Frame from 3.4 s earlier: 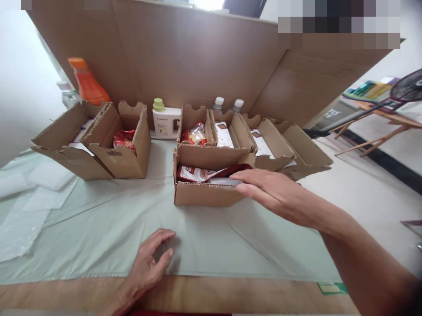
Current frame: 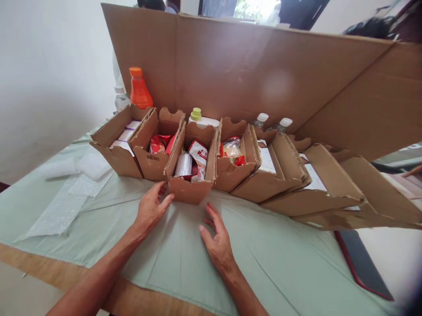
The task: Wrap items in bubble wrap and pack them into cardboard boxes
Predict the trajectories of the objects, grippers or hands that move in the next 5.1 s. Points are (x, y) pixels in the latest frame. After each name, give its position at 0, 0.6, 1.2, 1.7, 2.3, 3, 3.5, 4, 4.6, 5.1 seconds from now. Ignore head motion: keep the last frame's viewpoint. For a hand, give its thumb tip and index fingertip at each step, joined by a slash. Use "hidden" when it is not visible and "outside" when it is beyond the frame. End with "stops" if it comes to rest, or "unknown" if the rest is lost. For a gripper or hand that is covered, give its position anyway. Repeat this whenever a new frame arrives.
cardboard box with maroon and white packets: (193, 165) (194, 152) stops
bubble wrap strip: (94, 165) (94, 165) (94, 165) (92, 163) (154, 263) (218, 295) (218, 253) (212, 245) (215, 254) (215, 267)
left hand: (171, 197)/(168, 190) (189, 192)/(190, 180) outside/(175, 292) (93, 172)/(92, 163) (119, 267)/(124, 261) (188, 256)/(191, 240) (157, 231)/(154, 216) (184, 247)/(187, 226) (166, 235)/(165, 234) (210, 232)/(224, 222)
right hand: (202, 228)/(204, 209) (204, 230)/(198, 223) (186, 246)/(181, 234) (156, 294)/(143, 288) (180, 285)/(188, 236) outside (312, 303)/(291, 285) (235, 261)/(232, 243) (273, 271)/(273, 272) outside/(227, 310)

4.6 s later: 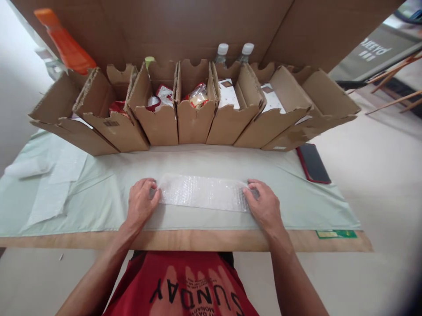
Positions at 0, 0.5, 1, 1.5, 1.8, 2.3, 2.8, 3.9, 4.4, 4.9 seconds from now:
bubble wrap strip: (202, 192) (201, 199) (195, 182) (195, 183) (192, 189) (195, 197) (199, 198) (171, 190) (85, 56) (93, 79)
left hand: (156, 189)/(155, 189) (189, 174)/(200, 163) (184, 204)/(187, 187) (187, 215)/(188, 196) (182, 208)/(185, 196) (183, 211)/(188, 199) (184, 215)/(183, 204) (178, 208)/(155, 174) (161, 193)/(158, 177) (163, 194)/(161, 180)
right hand: (246, 188)/(247, 190) (215, 238)/(214, 221) (220, 213)/(217, 197) (206, 213)/(196, 210) (208, 209)/(202, 201) (205, 213)/(199, 205) (203, 212)/(200, 203) (174, 182)/(176, 176) (89, 47)/(87, 46) unknown

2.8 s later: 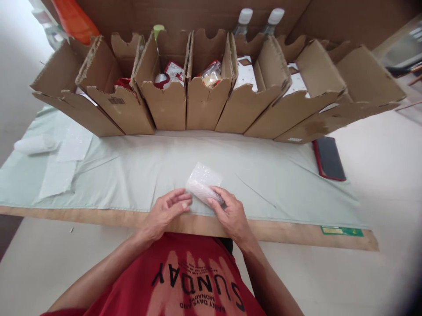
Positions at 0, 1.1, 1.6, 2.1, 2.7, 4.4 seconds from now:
cardboard box with red snack packets: (117, 87) (117, 87) (117, 87) (117, 87) (121, 101) (295, 138)
bubble wrap strip: (204, 185) (185, 178) (101, 19) (113, 79) (123, 126) (123, 126)
left hand: (189, 200)/(188, 190) (183, 193)/(162, 157) (166, 178)/(164, 162) (167, 179)/(167, 165) (122, 169)/(119, 159) (185, 157)/(181, 107)
right hand: (208, 198)/(205, 190) (180, 166)/(182, 161) (90, 2)/(88, 1) unknown

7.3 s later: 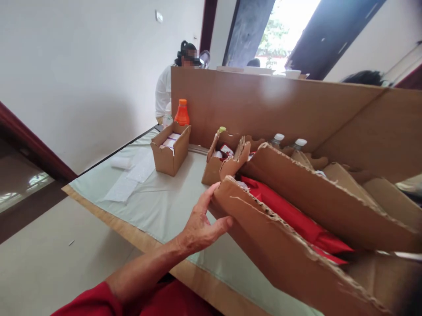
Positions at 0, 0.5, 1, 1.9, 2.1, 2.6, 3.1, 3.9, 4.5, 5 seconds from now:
cardboard box with red snack packets: (310, 233) (183, 193) (183, 183) (198, 150) stops
cardboard box with white and purple cartons: (171, 148) (171, 148) (171, 148) (171, 148) (171, 148) (171, 148) (171, 148) (171, 148) (176, 185) (160, 186)
bubble wrap sheet: (143, 168) (143, 168) (143, 168) (143, 168) (143, 168) (144, 163) (179, 208) (251, 245) (255, 254) (267, 256)

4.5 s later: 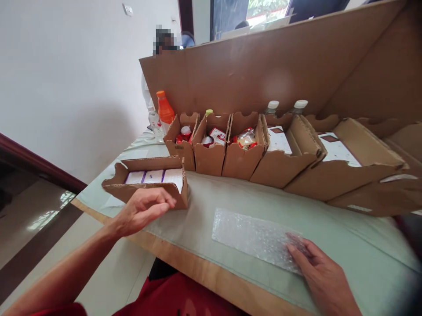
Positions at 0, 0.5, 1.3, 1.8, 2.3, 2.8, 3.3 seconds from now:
cardboard box with white and purple cartons: (148, 183) (146, 186) (242, 182) stops
bubble wrap sheet: (258, 238) (264, 240) (264, 240) (302, 312) (226, 248) (224, 239) (233, 238)
left hand: (164, 202)/(163, 210) (96, 190)/(97, 181) (197, 177)/(201, 170) (256, 273)/(273, 241) (202, 223)/(203, 216) (218, 249)/(222, 226) (206, 221)/(210, 215)
right hand: (291, 244)/(291, 238) (176, 208)/(184, 183) (309, 232)/(313, 217) outside (266, 250)/(259, 234) (228, 240)/(225, 222) (268, 246)/(264, 237)

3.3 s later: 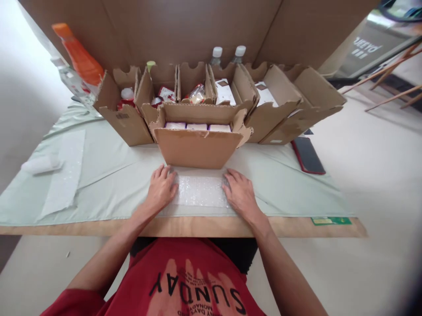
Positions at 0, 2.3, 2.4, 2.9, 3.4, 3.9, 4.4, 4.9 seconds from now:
cardboard box with white and purple cartons: (200, 138) (200, 138) (200, 138) (190, 157) (226, 144) (69, 179) (76, 143) (94, 116)
bubble wrap sheet: (200, 190) (92, 104) stops
left hand: (175, 185)/(178, 178) (132, 114)/(139, 109) (138, 122)/(140, 113) (156, 167)/(144, 144) (176, 159)/(156, 124) (80, 205)/(23, 208) (97, 167)/(54, 161) (103, 141)/(83, 133)
right hand: (226, 185)/(222, 180) (274, 121)/(269, 117) (268, 127)/(267, 119) (218, 165)/(226, 145) unknown

